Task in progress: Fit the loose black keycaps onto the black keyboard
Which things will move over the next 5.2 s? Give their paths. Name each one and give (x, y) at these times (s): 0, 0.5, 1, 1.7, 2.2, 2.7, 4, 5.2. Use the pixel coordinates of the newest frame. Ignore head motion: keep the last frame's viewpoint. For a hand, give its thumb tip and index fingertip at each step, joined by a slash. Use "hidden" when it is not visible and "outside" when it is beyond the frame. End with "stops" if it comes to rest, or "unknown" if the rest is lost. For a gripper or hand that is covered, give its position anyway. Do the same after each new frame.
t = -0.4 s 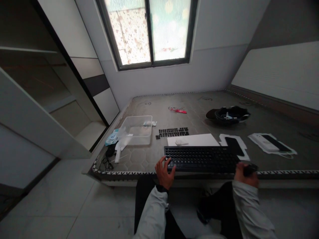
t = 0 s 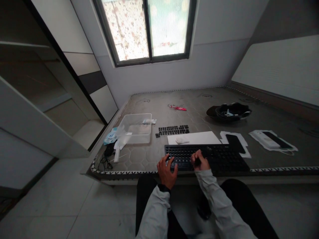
black keycap prying tool: (198, 161) (187, 148) (187, 148) (182, 146) (179, 145) (182, 154) hidden (202, 168)
left hand: (175, 165)/(174, 158) (176, 165)/(174, 158) (176, 165)/(174, 159) (175, 165)/(174, 158) (175, 165)/(174, 159) (175, 165)/(176, 159) (171, 159)/(174, 159) (189, 161)/(187, 160)
right hand: (199, 151)/(197, 158) (183, 144)/(183, 151) (182, 145)/(182, 152) (175, 144)/(177, 150) (173, 144)/(174, 149) (175, 151)/(176, 160) unknown

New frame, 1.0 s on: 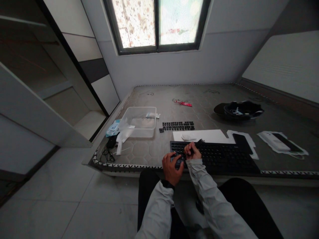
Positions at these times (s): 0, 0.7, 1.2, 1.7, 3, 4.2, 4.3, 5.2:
black keycap prying tool: (196, 146) (191, 144) (187, 142) (190, 152) hidden (215, 169) (214, 168) (209, 162)
left hand: (182, 163)/(181, 156) (181, 162)/(180, 155) (181, 162)/(180, 156) (181, 162)/(182, 156) (178, 156)/(181, 156) (202, 161)/(199, 160) (203, 162)/(199, 160) (198, 161)/(195, 158)
right hand: (192, 143)/(190, 149) (184, 141)/(185, 148) (181, 141)/(181, 145) (182, 149)/(183, 157) unknown

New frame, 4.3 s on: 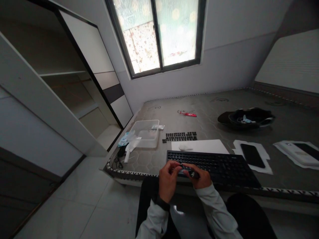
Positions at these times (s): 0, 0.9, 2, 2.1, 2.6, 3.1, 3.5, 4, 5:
black keycap prying tool: (193, 174) (193, 169) (189, 166) (189, 164) (189, 164) (192, 163) (191, 163) (193, 162) (203, 162)
small black keycap: (181, 165) (180, 165) (166, 151) (163, 145) (168, 140) (169, 139) (169, 140) (169, 139) (165, 141)
left hand: (180, 167)/(180, 166) (181, 167)/(180, 165) (167, 153)/(166, 150) (164, 148)/(164, 145) (169, 142)/(169, 140) (169, 141)/(169, 140) (169, 141)/(169, 141) (168, 140)/(169, 139) (172, 170)/(173, 164)
right hand: (185, 172)/(182, 166) (183, 166)/(181, 164) (188, 165)/(181, 161) (189, 164)/(183, 160) (188, 163)/(182, 160) (190, 161)/(186, 159) (189, 161)/(185, 159) (191, 159)/(187, 158) (197, 156)/(194, 161)

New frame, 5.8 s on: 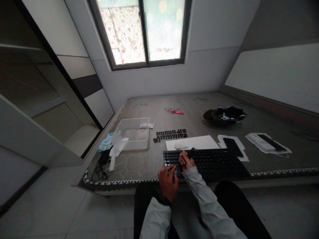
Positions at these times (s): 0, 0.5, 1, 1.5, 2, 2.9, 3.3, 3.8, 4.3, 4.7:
black keycap prying tool: (189, 155) (187, 154) (182, 149) (186, 153) (179, 153) (184, 167) (186, 165) (186, 168) (195, 179) (198, 178)
left hand: (174, 175)/(176, 166) (174, 175)/(176, 166) (174, 175)/(176, 167) (174, 175)/(176, 166) (174, 171)/(176, 166) (175, 168)/(178, 167) (175, 168)/(178, 168) (173, 166)/(175, 167) (172, 167)/(174, 166) (184, 170)/(183, 167)
right hand: (184, 152)/(181, 157) (181, 152)/(179, 158) (177, 148)/(175, 154) (180, 151)/(178, 156) (174, 152)/(172, 157) (175, 162)/(178, 171) (177, 161)/(179, 172) (177, 164)/(182, 173) (189, 174)/(192, 183) (189, 177)/(185, 167)

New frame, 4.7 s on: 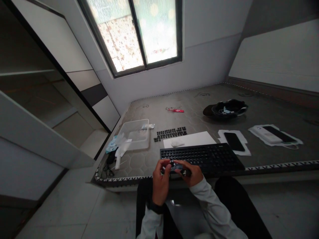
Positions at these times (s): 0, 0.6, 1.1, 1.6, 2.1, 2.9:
black keycap prying tool: (184, 171) (189, 172) (189, 170) (188, 171) (216, 158) (236, 153)
left hand: (169, 164)/(170, 162) (174, 168)/(174, 167) (175, 167)/(174, 165) (175, 164)/(176, 164) (155, 171)/(156, 170) (158, 176)/(160, 175)
right hand: (176, 171)/(173, 162) (180, 171)/(175, 166) (178, 170)/(177, 166) (178, 169)/(176, 170) (204, 152)/(203, 153) (221, 148)/(220, 149)

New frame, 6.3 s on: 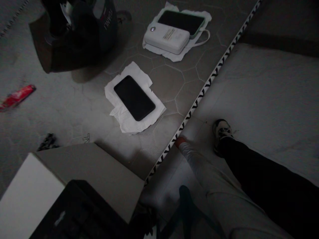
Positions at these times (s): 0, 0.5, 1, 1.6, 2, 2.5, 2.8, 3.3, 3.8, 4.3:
black keycap prying tool: hidden hidden (161, 208) hidden hidden hidden hidden hidden outside (17, 209)
small black keycap: hidden hidden hidden hidden hidden hidden hidden hidden outside (32, 215)

